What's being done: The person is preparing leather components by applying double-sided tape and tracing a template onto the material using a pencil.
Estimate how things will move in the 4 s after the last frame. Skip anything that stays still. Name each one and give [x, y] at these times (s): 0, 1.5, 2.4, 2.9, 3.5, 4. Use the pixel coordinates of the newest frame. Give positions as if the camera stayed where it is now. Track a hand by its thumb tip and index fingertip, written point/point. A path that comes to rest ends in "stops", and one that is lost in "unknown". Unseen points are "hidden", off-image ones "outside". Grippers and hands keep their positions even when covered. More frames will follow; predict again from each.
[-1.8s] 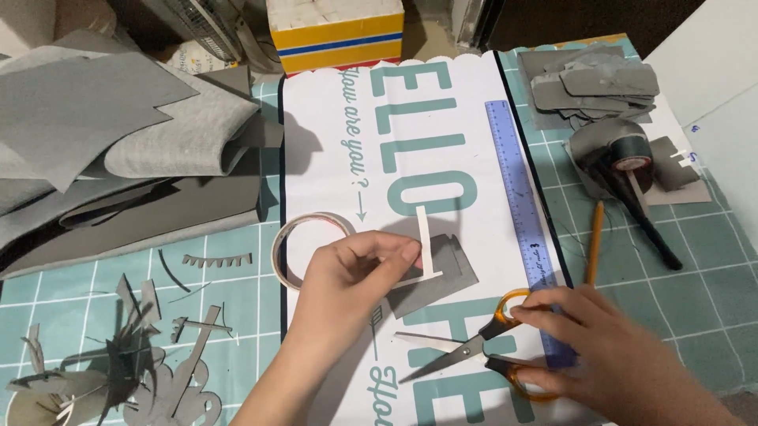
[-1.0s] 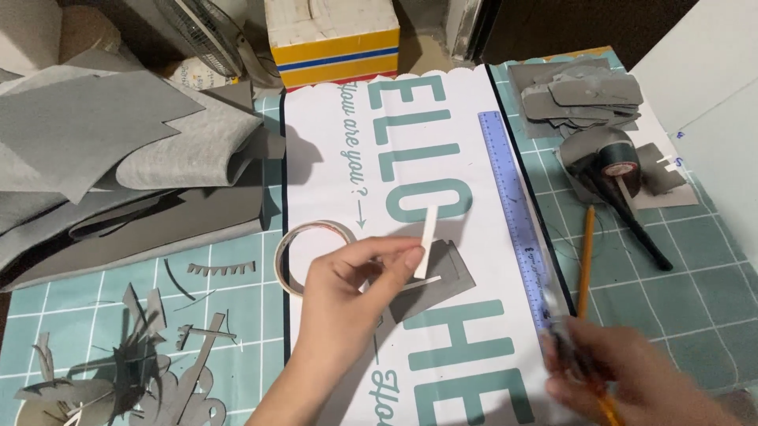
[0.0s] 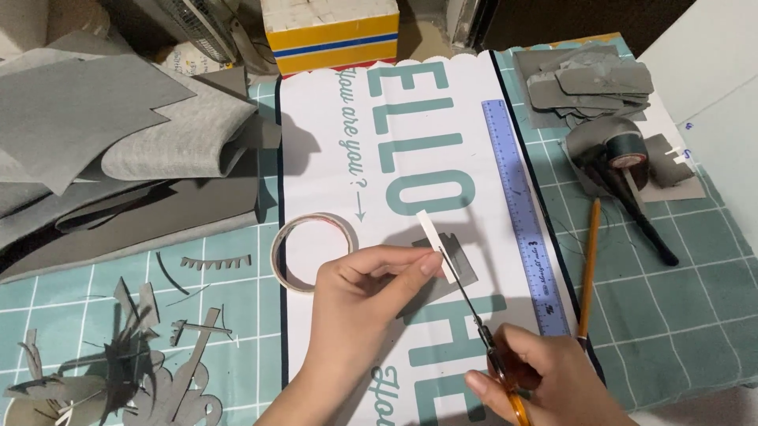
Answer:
orange-handled scissors: [487, 338] [561, 310] [596, 258] [579, 258] [552, 328] [526, 387]
white double-sided tape strip: [437, 246] [440, 249] [473, 289] [456, 296] [421, 270] [424, 267]
left hand: [434, 265]/[438, 255] [441, 269]/[443, 258] [474, 299]/[489, 293] [462, 301]/[470, 295] [422, 275]/[430, 270] [421, 269]/[436, 264]
right hand: [468, 378]/[509, 384] [479, 342]/[510, 349] [491, 324]/[516, 317] [577, 333]/[534, 318] [543, 350]/[526, 392] [526, 406]/[514, 399]

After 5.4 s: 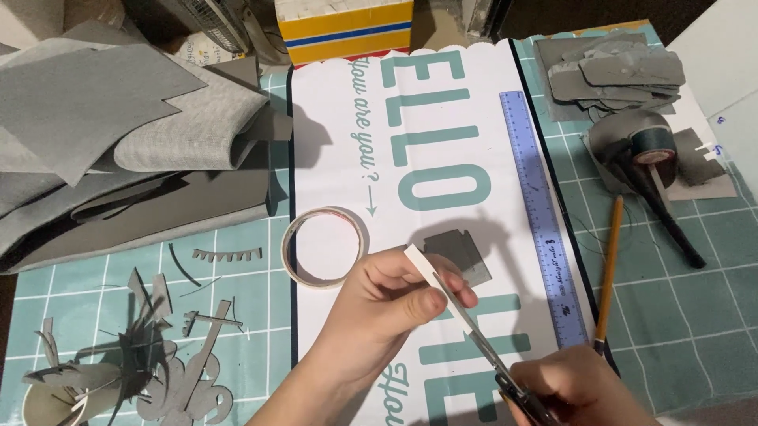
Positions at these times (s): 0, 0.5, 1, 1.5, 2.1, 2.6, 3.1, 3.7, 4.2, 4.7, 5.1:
orange-handled scissors: [507, 381] [504, 380] [517, 386] [533, 381] [537, 375] [549, 343] [509, 352] [511, 350] [538, 336] [521, 382] [492, 379]
white double-sided tape strip: [439, 289] [438, 288] [454, 300] [470, 306] [464, 288] [449, 254] [469, 270] [471, 280] [428, 265] [464, 336] [448, 312]
small white tape offcut: hidden hidden hidden hidden hidden hidden hidden hidden [439, 243] [470, 261] [448, 228]
left hand: [444, 296]/[455, 287] [446, 296]/[455, 287] [447, 298]/[451, 280] [452, 270]/[454, 251] [452, 275]/[446, 243] [421, 252]/[421, 260] [456, 282]/[447, 271] [464, 287]/[452, 280] [429, 257]/[383, 204] [459, 317]/[450, 212] [454, 312]/[424, 190]
right hand: [494, 414]/outside [499, 420]/[514, 421] [519, 409]/[517, 409] [524, 385]/[533, 388] [544, 381]/[542, 380] [528, 373]/[520, 346] [508, 408]/[515, 408] [496, 391]/[527, 408] [519, 378]/[522, 364] [519, 425]/[560, 381] [538, 407]/[537, 366]

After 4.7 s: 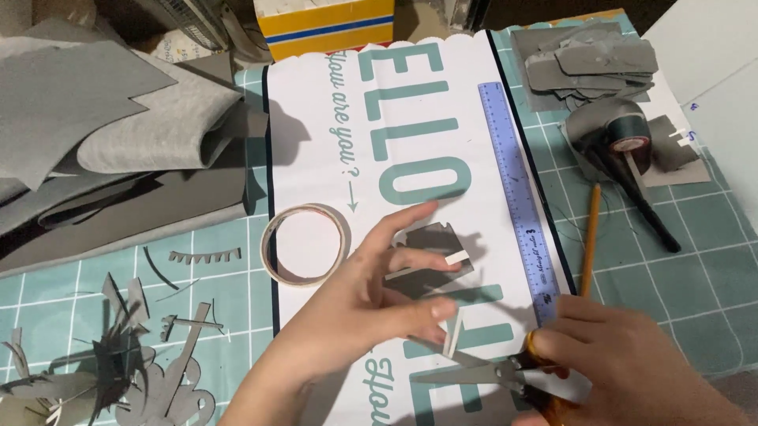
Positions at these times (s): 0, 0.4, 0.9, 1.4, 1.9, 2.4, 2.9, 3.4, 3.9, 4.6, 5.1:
orange-handled scissors: [512, 374] [484, 372] [457, 344] stops
white double-sided tape strip: [452, 333] [436, 309] [460, 318] [443, 268] [409, 241] hidden hidden hidden hidden hidden hidden
narrow white tape strip: hidden hidden hidden hidden [471, 285] [440, 244] stops
small white tape offcut: [456, 257] [433, 224] [452, 236] [401, 205] [355, 195] [339, 171] [340, 170] [344, 169] [351, 171] stops
left hand: [446, 314]/[435, 208] [441, 308]/[408, 186] [453, 310]/[431, 196] [418, 271]/[390, 180] [387, 243]/[338, 165] [384, 259]/[375, 169] [387, 263]/[380, 170] [391, 263]/[382, 170] [395, 268]/[389, 172] stops
right hand: [510, 417]/[549, 371] [529, 398]/[527, 357] [494, 312]/[478, 289] [484, 264]/[481, 258] [499, 279]/[496, 286] [428, 223]/[456, 249] [441, 250]/[439, 247] [445, 260]/[492, 250] [443, 252]/[442, 242] [445, 261]/[441, 239] [446, 261]/[440, 238]

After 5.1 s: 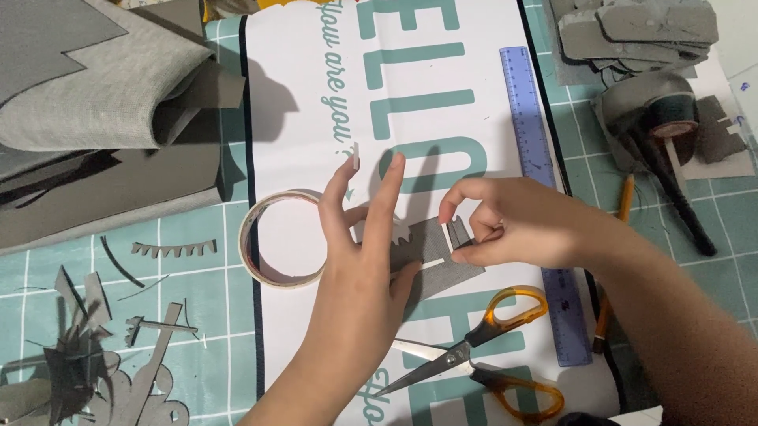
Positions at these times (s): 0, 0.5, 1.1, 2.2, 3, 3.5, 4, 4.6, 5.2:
white double-sided tape strip: hidden hidden [429, 221] [454, 172] [450, 205] [452, 188] outside outside outside
small white tape offcut: [355, 156] [358, 155] [354, 150] [466, 228] [463, 242] [453, 231] outside [725, 94] [701, 110]
left hand: [401, 270]/[402, 166] [400, 270]/[406, 163] [383, 229]/[341, 150] [451, 309]/[483, 250] [440, 273]/[419, 245] [446, 260]/[442, 222] [438, 273]/[451, 256] [428, 269]/[442, 254] [429, 271]/[441, 255]
right hand: [455, 262]/[449, 234] [445, 232]/[444, 206] [463, 209]/[442, 217] [482, 169]/[481, 180] [478, 237]/[466, 205] [463, 234]/[471, 195] outside [737, 87]/outside [703, 110]/outside

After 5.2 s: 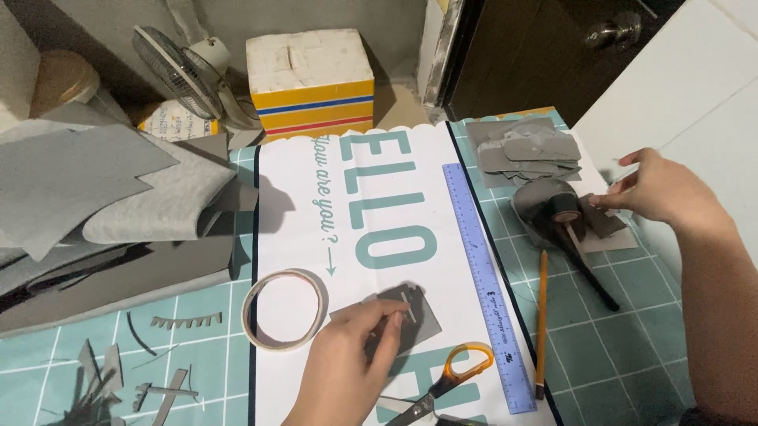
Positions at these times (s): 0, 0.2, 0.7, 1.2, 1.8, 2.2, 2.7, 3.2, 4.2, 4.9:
white double-sided tape strip: [609, 162] [567, 192] [428, 291] [373, 315] [373, 312] [374, 311] [374, 309] [374, 306] [375, 304] [366, 247]
narrow white tape strip: [409, 306] [409, 306] [440, 317] [427, 323] [427, 323] [427, 323] [427, 323] [427, 323] [442, 308] [426, 290]
small notched grey leather piece: [384, 314] [380, 313] [409, 315] [403, 316] [403, 316] [403, 316] [403, 316] [403, 316] [412, 310] [399, 271]
grey leather piece with toothed edge: [407, 330] [409, 327] [401, 339] [398, 341] [398, 341] [398, 341] [398, 341] [398, 341] [409, 336] [401, 307]
left hand: [394, 321]/[404, 311] [399, 343]/[396, 322] outside/[447, 340] [441, 386]/[442, 352] [439, 376]/[440, 349] [441, 369]/[438, 344] [449, 371]/[444, 346] [448, 385]/[446, 350] [383, 303]/[373, 282] [406, 308]/[412, 308]
right hand: [587, 201]/[625, 169] [612, 164]/[637, 157] [440, 268]/[444, 281] [375, 299]/[383, 308] [378, 293]/[387, 306] [379, 292]/[387, 304] [377, 295]/[384, 300] [378, 282]/[391, 287] [446, 332]/[447, 299] [431, 297]/[431, 271]

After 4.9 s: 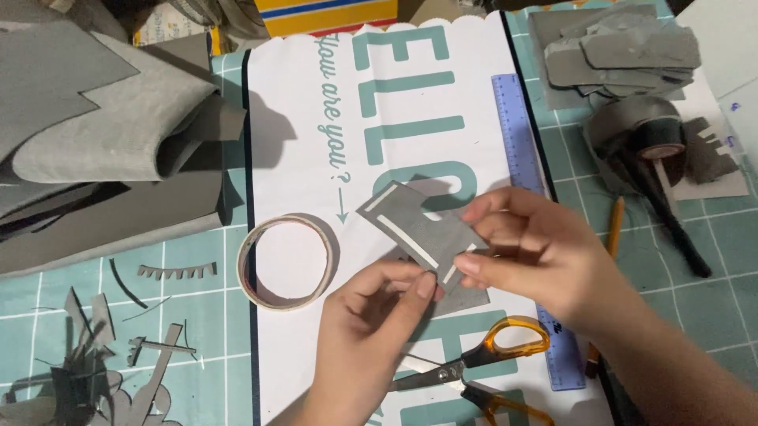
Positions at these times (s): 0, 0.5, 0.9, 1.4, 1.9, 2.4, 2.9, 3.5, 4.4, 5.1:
white double-sided tape strip: [379, 198] [349, 203] [354, 214] [354, 225] [352, 225] [357, 202] [378, 219] [373, 209] stops
narrow white tape strip: [457, 264] [434, 255] hidden hidden hidden hidden hidden hidden hidden hidden
small notched grey leather piece: [422, 231] [390, 234] [384, 236] [385, 242] [383, 241] [387, 228] [398, 237] [398, 232] [397, 239] [413, 245]
left hand: [428, 284]/[436, 283] [421, 294]/[422, 289] [420, 291]/[425, 293] [423, 293]/[426, 290] [422, 295]/[427, 292] [419, 292]/[426, 289] [424, 296]/[430, 293] [425, 296]/[431, 296] [431, 299]/[433, 298] [417, 283]/[420, 287]
right hand: [463, 267]/[464, 232] [443, 282]/[441, 278] [448, 296]/[445, 279] [451, 292]/[447, 280] [447, 288]/[444, 279] [445, 289]/[442, 279] [444, 294]/[444, 285] [447, 299]/[446, 289] [453, 296]/[451, 289] [539, 188]/[542, 179]

